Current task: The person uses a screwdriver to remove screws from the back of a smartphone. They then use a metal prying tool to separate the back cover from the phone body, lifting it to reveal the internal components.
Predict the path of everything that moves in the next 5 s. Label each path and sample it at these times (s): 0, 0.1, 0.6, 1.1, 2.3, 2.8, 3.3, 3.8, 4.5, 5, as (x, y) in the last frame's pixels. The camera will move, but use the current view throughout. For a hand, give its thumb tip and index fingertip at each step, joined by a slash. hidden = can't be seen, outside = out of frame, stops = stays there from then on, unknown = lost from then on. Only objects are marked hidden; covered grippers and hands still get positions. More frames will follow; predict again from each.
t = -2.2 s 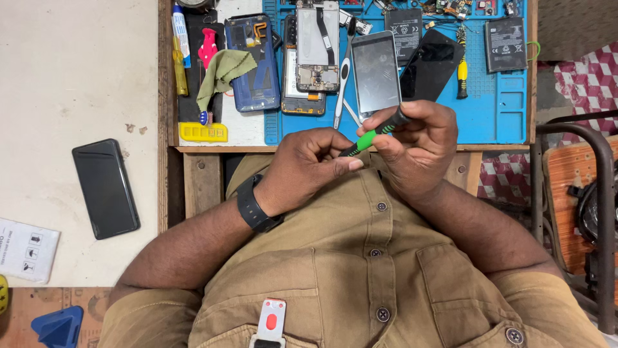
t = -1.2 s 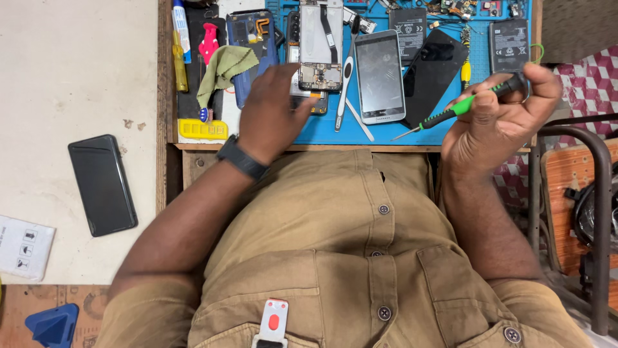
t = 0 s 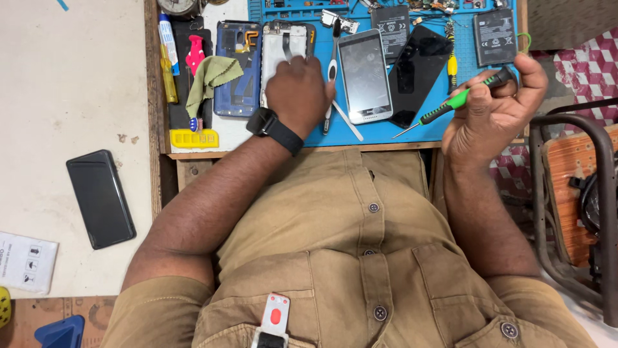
green and black screwdriver: (458, 101) (455, 103) (460, 106) (466, 104) (467, 107) (465, 106) (453, 98) (394, 97) (421, 117) (420, 99)
HTC smartphone with silver rim: (365, 76) (365, 76) (365, 76) (365, 76) (365, 76) (365, 76) (365, 76) (361, 81) (342, 96) (345, 95)
white phone chassis with flex cable: (284, 58) (283, 71) (283, 71) (283, 71) (283, 71) (283, 65) (280, 70) (279, 75) stops
white and black toothbrush: (332, 72) (332, 73) (212, 77) (202, 77) stops
metal tweezers: (346, 118) (346, 118) (346, 118) (346, 118) (321, 81) (315, 82) (311, 83) stops
left hand: (329, 88)/(309, 74) (339, 102)/(323, 98) (229, 101)/(211, 107) (224, 100)/(205, 97) (334, 135)/(332, 131) (314, 107)/(314, 101) (316, 112)/(317, 98) (351, 103)/(340, 101) (337, 113)/(333, 112) (337, 144)/(318, 91)
right hand: (477, 85)/(515, 68) (476, 87)/(513, 68) (478, 95)/(512, 72) (486, 94)/(514, 75) (484, 93)/(517, 72) (482, 91)/(514, 72) (467, 74)/(472, 54) (371, 107)/(376, 95) (427, 92)/(405, 87) (427, 89)/(437, 61)

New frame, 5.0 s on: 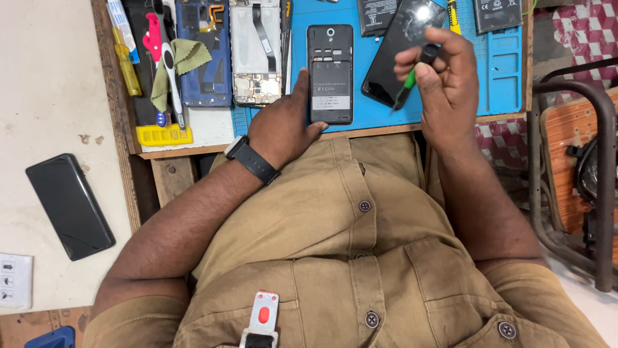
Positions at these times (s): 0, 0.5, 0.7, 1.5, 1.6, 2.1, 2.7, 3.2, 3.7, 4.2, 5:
green and black screwdriver: (412, 77) (376, 104) (373, 105) (357, 111) (357, 110) (358, 107) (356, 109) (360, 107) (356, 101) (358, 95) (360, 93)
right hand: (420, 66)/(430, 33) (381, 109)/(403, 88) (377, 112)/(395, 91) (348, 119)/(368, 102) (349, 118)/(369, 97) (355, 114)/(373, 97) (356, 113)/(370, 99) (362, 108)/(375, 95) (359, 99)/(367, 84) (366, 94)/(371, 81) (359, 92)/(371, 74)

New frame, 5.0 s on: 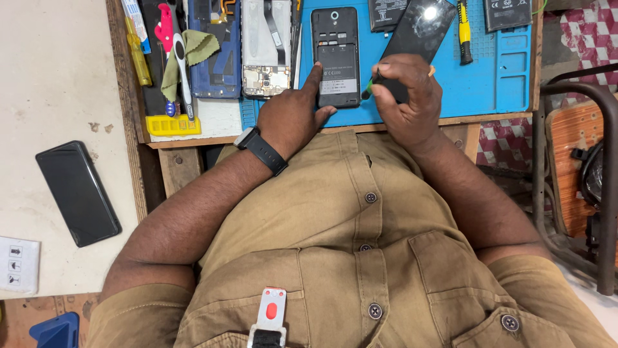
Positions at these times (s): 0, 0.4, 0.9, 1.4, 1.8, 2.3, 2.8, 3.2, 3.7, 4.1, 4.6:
green and black screwdriver: (371, 85) (371, 86) (373, 85) (374, 85) (375, 84) (372, 79) (377, 75) (383, 69) (381, 59) (373, 63) (373, 65)
right hand: (370, 84)/(383, 66) (375, 84)/(383, 70) (369, 87)/(383, 69) (361, 94)/(384, 70) (361, 95)/(385, 69) (361, 86)/(383, 68) (378, 78)/(395, 53) (383, 73)/(404, 50) (378, 60)/(402, 36) (368, 64)/(384, 43) (377, 62)/(388, 43)

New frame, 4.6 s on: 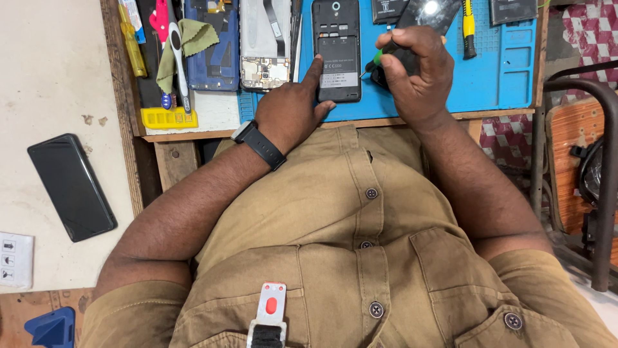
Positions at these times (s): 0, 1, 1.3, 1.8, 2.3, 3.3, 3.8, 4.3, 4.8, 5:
green and black screwdriver: (379, 58) (390, 76) (375, 78) (370, 112) (375, 113) hidden hidden (479, 23) (446, 94) (449, 101)
HTC smartphone with silver rim: (337, 50) (333, 49) (335, 41) (321, 42) (341, 75) (338, 57) (330, 50) (321, 51) stops
black smartphone with exposed battery: (423, 25) (423, 25) (423, 25) (423, 25) (423, 25) (414, 38) (415, 36) (458, 41) (383, 75) (384, 77)
left hand: (333, 108)/(316, 54) (341, 100)/(348, 74) (342, 104)/(349, 71) (358, 84)/(291, 11) (361, 113)/(332, 42) (361, 73)/(307, 14) (353, 64)/(316, 14) (353, 87)/(320, 54) (368, 111)/(359, 112) (363, 112)/(357, 112)
right hand: (382, 55)/(394, 36) (370, 76)/(377, 80) (354, 86)/(349, 86) (340, 122)/(353, 102) (345, 138)/(348, 92) (380, 56)/(437, 10) (392, 62)/(441, 4) (467, 33)/(481, 18) (420, 73)/(404, 57) (421, 77)/(404, 55)

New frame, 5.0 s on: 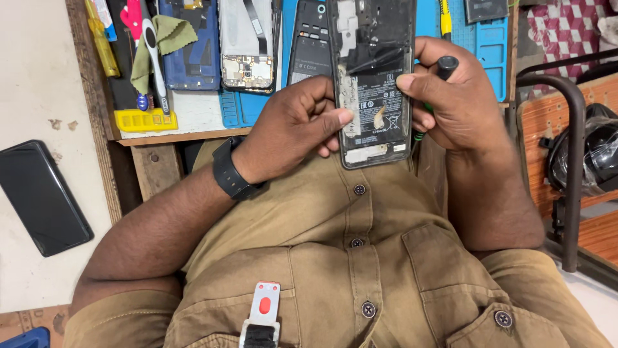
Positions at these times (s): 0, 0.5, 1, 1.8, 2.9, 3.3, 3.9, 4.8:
green and black screwdriver: (432, 101) (451, 94) (448, 101) (424, 93) (450, 37) (418, 56) (372, 96) (352, 133)
HTC smartphone with silver rim: (311, 45) (311, 45) (311, 45) (311, 45) (312, 52) (324, 48) (338, 58) (306, 105)
black smartphone with exposed battery: (373, 77) (378, 77) (378, 83) (377, 87) (413, 43) stops
left hand: (350, 113)/(344, 113) (346, 118)/(353, 101) (344, 122)/(354, 99) (353, 149)/(360, 102) (337, 108)/(305, 47) (337, 101)/(303, 30) (333, 114)/(322, 35) (320, 110)/(288, 42)
right hand: (405, 77)/(388, 57) (408, 94)/(395, 62) (406, 101)/(392, 67) (395, 92)/(380, 70) (425, 45)/(435, 40) (386, 59)/(395, 53) (347, 107)/(342, 57) (331, 162)/(314, 93)

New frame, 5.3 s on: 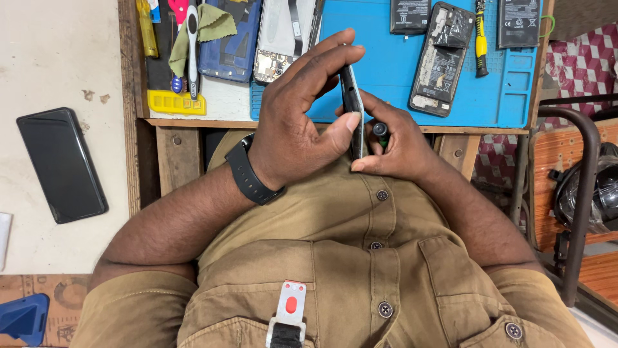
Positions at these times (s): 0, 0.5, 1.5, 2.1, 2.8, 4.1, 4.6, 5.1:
green and black screwdriver: (382, 136) (379, 136) (378, 139) (383, 125) (382, 120) (413, 121) (412, 124) (421, 139)
HTC smartphone with silver rim: (353, 111) (346, 108) (350, 108) (352, 103) (354, 97) (353, 111) (352, 113) (358, 119)
left hand: (348, 117)/(352, 59) (343, 120)/(346, 52) (360, 130)/(356, 61) (368, 93)/(357, 45) (367, 118)/(358, 36) (361, 89)/(337, 39) (360, 93)/(339, 41) (367, 107)/(348, 47)
right hand: (352, 169)/(350, 88) (347, 169)/(347, 90) (348, 168)/(346, 122) (354, 144)/(350, 109) (359, 136)/(351, 112) (386, 125)/(367, 126) (384, 130)/(368, 132) (387, 148)/(374, 143)

